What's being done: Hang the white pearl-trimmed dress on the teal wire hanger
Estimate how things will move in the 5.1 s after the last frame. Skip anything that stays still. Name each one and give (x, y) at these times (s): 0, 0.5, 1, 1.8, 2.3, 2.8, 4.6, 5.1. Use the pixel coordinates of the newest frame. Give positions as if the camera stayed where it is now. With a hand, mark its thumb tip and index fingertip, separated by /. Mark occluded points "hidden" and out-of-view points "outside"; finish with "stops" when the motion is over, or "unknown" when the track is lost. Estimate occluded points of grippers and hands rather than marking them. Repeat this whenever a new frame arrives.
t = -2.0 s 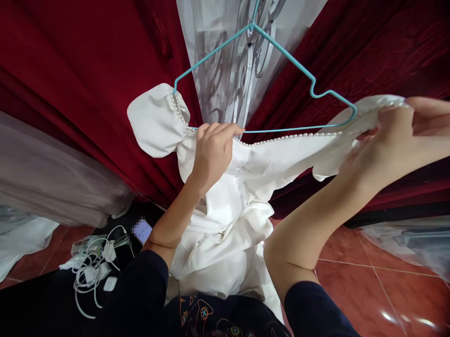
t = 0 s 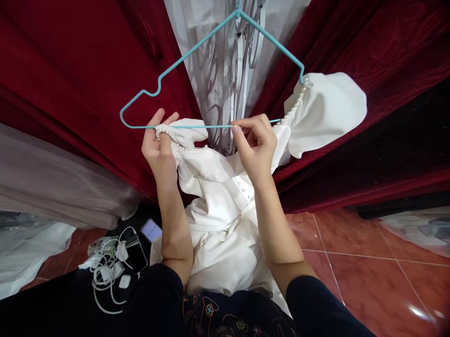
teal wire hanger: (236, 77) (239, 78) (238, 81) (247, 82) (242, 81) stops
left hand: (168, 130)/(164, 120) (171, 128)/(175, 132) (166, 127)/(170, 132) (176, 147)/(175, 140) (118, 112)/(108, 77) (99, 97)/(73, 52) (222, 131)/(238, 133) (227, 132)/(241, 136)
right hand: (234, 127)/(230, 130) (287, 109)/(273, 104) unknown

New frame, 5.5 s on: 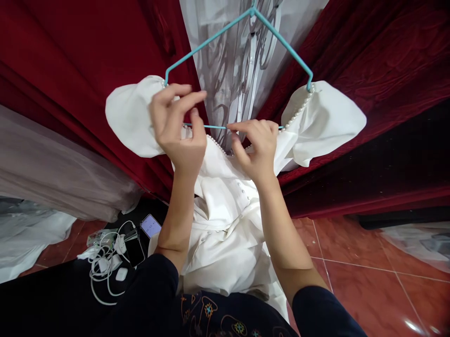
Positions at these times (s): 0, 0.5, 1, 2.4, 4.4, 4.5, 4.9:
teal wire hanger: (247, 77) (255, 77) (244, 74) (265, 76) (253, 75) (254, 73) (256, 72)
left hand: (200, 105)/(201, 93) (131, 115)/(133, 103) (189, 122)/(194, 123) (180, 140)/(182, 137) (224, 129)/(240, 131) (224, 129)/(241, 130) (215, 120)/(234, 112)
right hand: (238, 132)/(229, 128) (242, 128)/(242, 130) (237, 132)/(228, 130) (264, 129)/(262, 131) unknown

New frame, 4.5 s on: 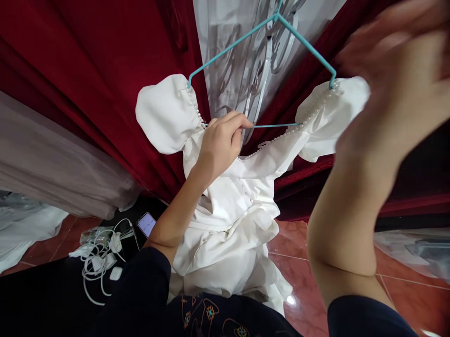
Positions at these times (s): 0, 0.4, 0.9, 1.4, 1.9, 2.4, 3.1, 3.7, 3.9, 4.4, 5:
teal wire hanger: (269, 77) (271, 76) (270, 77) (260, 77) (258, 77) (261, 78) (277, 80) (273, 81) (271, 79) (270, 77) (265, 80)
left hand: (233, 130)/(250, 132) (228, 120)/(249, 113) (153, 74)/(147, 67) (210, 126)/(210, 117) (201, 120)/(207, 118) (200, 121)/(207, 116) (173, 140)/(172, 137) (203, 58)/(187, 21) (227, 85)/(237, 67) (245, 129)/(261, 134) (244, 133)/(261, 136)
right hand: (393, 49)/(376, 26) (253, 136)/(247, 123) (259, 135)/(248, 129) (253, 136)/(240, 128) (312, 103)/(321, 87) (340, 135)/(336, 131) (289, 136)/(282, 130) (282, 141)/(274, 132) (283, 139)/(274, 132) (340, 145)/(342, 134) (389, 44)/(377, 23)

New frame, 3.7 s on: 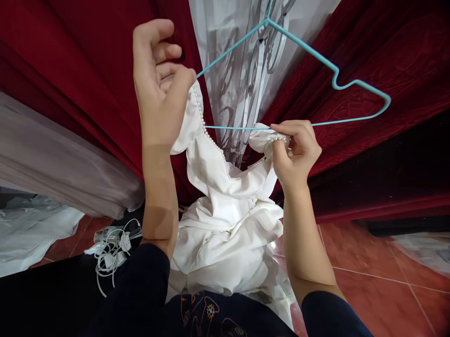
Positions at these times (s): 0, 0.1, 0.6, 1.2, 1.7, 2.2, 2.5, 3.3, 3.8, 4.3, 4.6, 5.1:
teal wire hanger: (266, 81) (264, 79) (263, 77) (257, 80) (262, 78) (256, 79) (255, 81) (253, 81) (253, 78) (254, 81) (259, 81) (267, 80)
left hand: (192, 67)/(176, 36) (216, 89)/(223, 72) (242, 129)/(257, 133) (241, 133)/(257, 135) (240, 132)/(256, 135) (161, 99)/(165, 66) (148, 102)/(151, 87) (149, 142)/(149, 136) (215, 127)/(227, 121) (219, 130)/(233, 129) (220, 132)/(234, 130) (225, 134)/(242, 130)
right hand: (279, 139)/(269, 131) (280, 137)/(270, 130) (340, 140)/(340, 129) (383, 36)/(367, 17) (252, 138)/(247, 126) (250, 136)/(238, 129) (254, 135)/(240, 129) (252, 135)/(239, 130) (247, 137)/(237, 129) (361, 81)/(363, 65) (378, 102)/(368, 106) (281, 132)/(272, 126)

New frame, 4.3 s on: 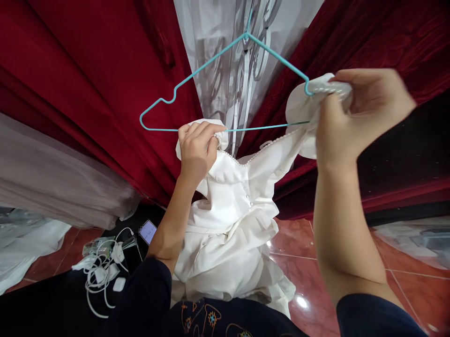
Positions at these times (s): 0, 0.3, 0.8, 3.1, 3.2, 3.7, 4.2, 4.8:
teal wire hanger: (243, 88) (248, 88) (255, 87) (247, 86) (247, 87) (243, 89) (252, 86) (243, 88)
left hand: (212, 135)/(225, 133) (212, 136)/(226, 134) (217, 139)/(234, 134) (223, 135)/(243, 136) (224, 136)/(242, 137) (203, 113)/(204, 97) (139, 100)/(148, 101) (213, 160)/(222, 157)
right hand: (338, 90)/(338, 76) (352, 107)/(345, 111) (270, 136)/(262, 130) (342, 74)/(322, 72) (270, 123)/(265, 114) (238, 145)/(236, 132) (248, 142)/(244, 130) (250, 138)/(242, 129)

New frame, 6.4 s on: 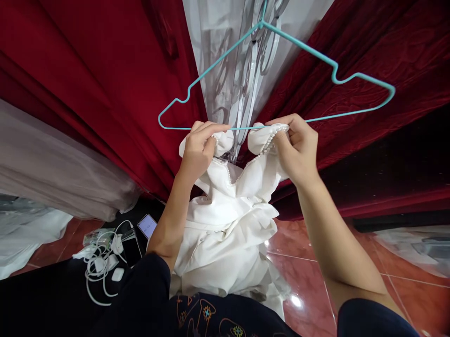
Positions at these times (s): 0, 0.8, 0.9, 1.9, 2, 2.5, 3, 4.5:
white pearl-trimmed dress: (231, 213) (223, 212) (222, 211) (231, 204) (229, 205) (226, 205) (224, 208) (230, 205)
teal wire hanger: (263, 82) (267, 80) (267, 79) (254, 80) (252, 80) (264, 79) (259, 80) (246, 80)
left hand: (216, 135)/(233, 130) (170, 64)/(159, 53) (177, 65)/(176, 47) (226, 130)/(247, 129) (224, 130)/(245, 129) (200, 109)/(197, 84) (144, 109)/(137, 106) (203, 123)/(202, 131)
right hand: (275, 127)/(266, 126) (273, 129)/(269, 130) (275, 127)/(269, 129) (328, 51)/outside (359, 27)/outside (250, 145)/(249, 128) (254, 136)/(249, 124) (317, 89)/(311, 73)

